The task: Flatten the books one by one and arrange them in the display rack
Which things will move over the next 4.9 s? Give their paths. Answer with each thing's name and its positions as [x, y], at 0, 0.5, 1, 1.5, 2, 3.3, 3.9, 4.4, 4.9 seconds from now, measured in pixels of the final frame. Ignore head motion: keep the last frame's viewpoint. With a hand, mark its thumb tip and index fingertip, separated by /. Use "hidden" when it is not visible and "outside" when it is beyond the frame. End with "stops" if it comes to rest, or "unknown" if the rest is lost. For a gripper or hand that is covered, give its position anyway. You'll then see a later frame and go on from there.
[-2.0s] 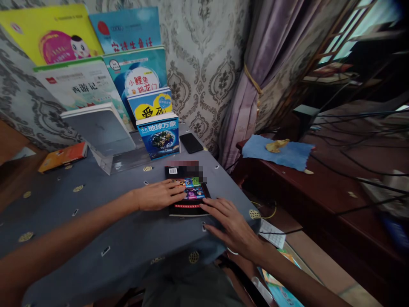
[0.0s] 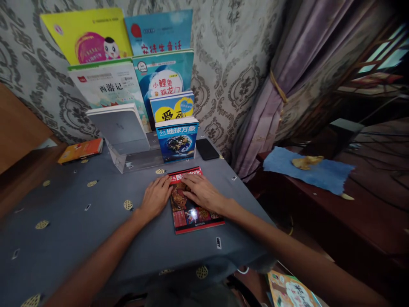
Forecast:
left hand: [171, 187]/[172, 180] [172, 185]/[175, 178] [179, 183]/[183, 176] [191, 183]/[193, 177] [200, 181]/[200, 175] [201, 187]/[208, 183] [204, 199]/[212, 196] [209, 218]/[220, 213] [212, 226]/[224, 221]
right hand: [184, 191]/[179, 182] [185, 186]/[182, 177] [189, 182]/[186, 176] [203, 165]/[197, 169] [203, 165]/[197, 166] [202, 165]/[199, 170] [202, 165]/[199, 171] [202, 166]/[201, 173] [203, 173]/[198, 175]

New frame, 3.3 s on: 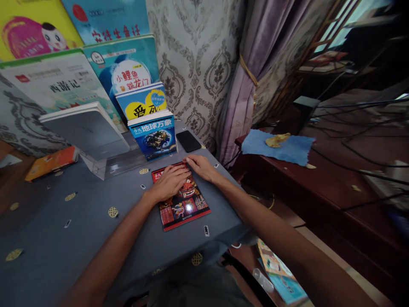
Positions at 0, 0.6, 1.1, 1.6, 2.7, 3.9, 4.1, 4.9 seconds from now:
left hand: [186, 180]/[193, 175] [189, 192]/[197, 187] [195, 209]/[206, 202] [198, 216]/[209, 209] [199, 223]/[207, 217] [158, 246]/[170, 237] [158, 245]/[168, 240] [161, 239]/[170, 235]
right hand: [184, 158]/[183, 164] [184, 158]/[183, 164] [185, 159]/[184, 166] [186, 166]/[182, 169] [212, 231]/[200, 213] [199, 237]/[186, 220] [172, 255]/[162, 233] [195, 219]/[187, 199]

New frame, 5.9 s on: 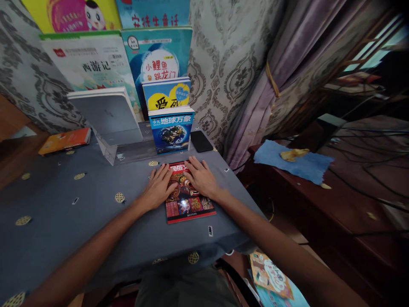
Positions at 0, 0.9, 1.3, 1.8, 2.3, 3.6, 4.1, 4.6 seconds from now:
red folk culture book with mask cover: [187, 191] [189, 191] [188, 191] [187, 192] [176, 184] [169, 176] [164, 177] [161, 177]
left hand: [176, 184]/[174, 170] [174, 183]/[174, 170] [174, 183]/[170, 170] [169, 171]/[172, 168] [157, 162]/[165, 162] [165, 188]/[174, 168] [145, 166]/[156, 165] [139, 159]/[149, 158]
right hand: [185, 172]/[184, 163] [178, 179]/[185, 165] [179, 179]/[185, 165] [184, 174]/[187, 160] [187, 158]/[180, 162] [181, 172]/[178, 161] [179, 167]/[173, 161] [173, 165]/[168, 166]

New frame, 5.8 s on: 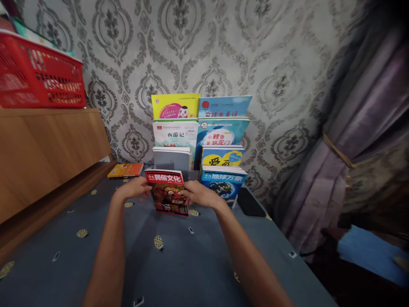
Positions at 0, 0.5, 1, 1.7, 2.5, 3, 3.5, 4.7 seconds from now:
red folk culture book with mask cover: [168, 192] [174, 158] [174, 162] [174, 162] [173, 159] [172, 160] [172, 161] [172, 165]
left hand: [154, 190]/[153, 188] [153, 156]/[155, 154] [156, 162]/[157, 162] [154, 161]/[156, 162] [154, 165]/[156, 154] [156, 168]/[153, 150] [156, 168]/[155, 153] [158, 171]/[156, 156]
right hand: [180, 192]/[179, 197] [193, 163]/[189, 166] [191, 166]/[187, 167] [190, 167]/[192, 149] [187, 168]/[191, 148] [185, 170]/[190, 150] [184, 171]/[189, 150] [185, 174]/[188, 152]

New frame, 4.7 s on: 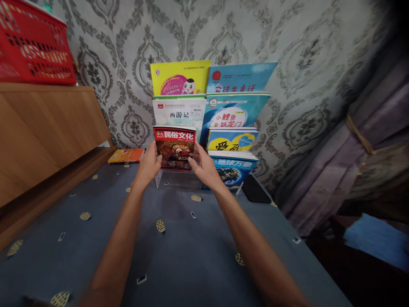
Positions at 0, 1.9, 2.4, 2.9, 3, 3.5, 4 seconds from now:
left hand: [159, 156]/[157, 140] [160, 157]/[158, 142] [162, 157]/[159, 141] [163, 157]/[161, 141] [163, 156]/[161, 141] [159, 146]/[162, 143] [158, 144]/[163, 142]
right hand: [188, 159]/[192, 135] [188, 160]/[191, 138] [186, 161]/[190, 140] [186, 161]/[190, 140] [185, 160]/[190, 141] [183, 161]/[191, 147] [182, 160]/[189, 151]

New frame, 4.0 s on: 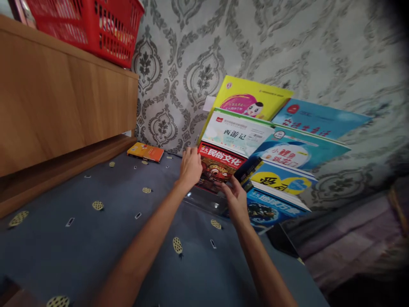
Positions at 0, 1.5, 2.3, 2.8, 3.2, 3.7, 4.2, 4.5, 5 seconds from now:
left hand: [197, 154]/[201, 153] [196, 157]/[200, 148] [181, 151]/[190, 146] [178, 155]/[186, 151] [183, 159]/[192, 153] [185, 161]/[194, 155] [187, 162]/[194, 154] [188, 162]/[195, 153] [190, 162]/[197, 155]
right hand: [221, 181]/[224, 171] [217, 184]/[225, 173] [205, 215]/[202, 207] [193, 222]/[187, 219] [196, 218]/[192, 215] [215, 205]/[223, 192] [214, 188]/[219, 179] [213, 188]/[214, 182] [212, 188]/[213, 185]

